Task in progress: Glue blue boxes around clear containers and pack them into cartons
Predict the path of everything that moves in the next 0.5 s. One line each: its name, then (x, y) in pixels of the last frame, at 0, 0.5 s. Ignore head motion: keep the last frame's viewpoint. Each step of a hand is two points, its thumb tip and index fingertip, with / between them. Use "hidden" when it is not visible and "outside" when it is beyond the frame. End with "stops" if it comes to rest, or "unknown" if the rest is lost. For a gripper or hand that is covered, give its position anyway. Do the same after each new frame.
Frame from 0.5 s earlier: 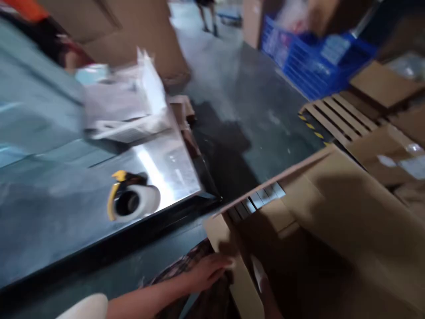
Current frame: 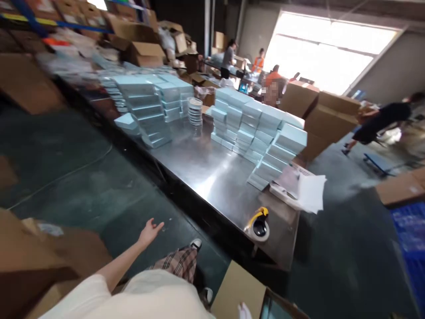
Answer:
left hand: (163, 221)/(156, 218) (157, 147)/(142, 144)

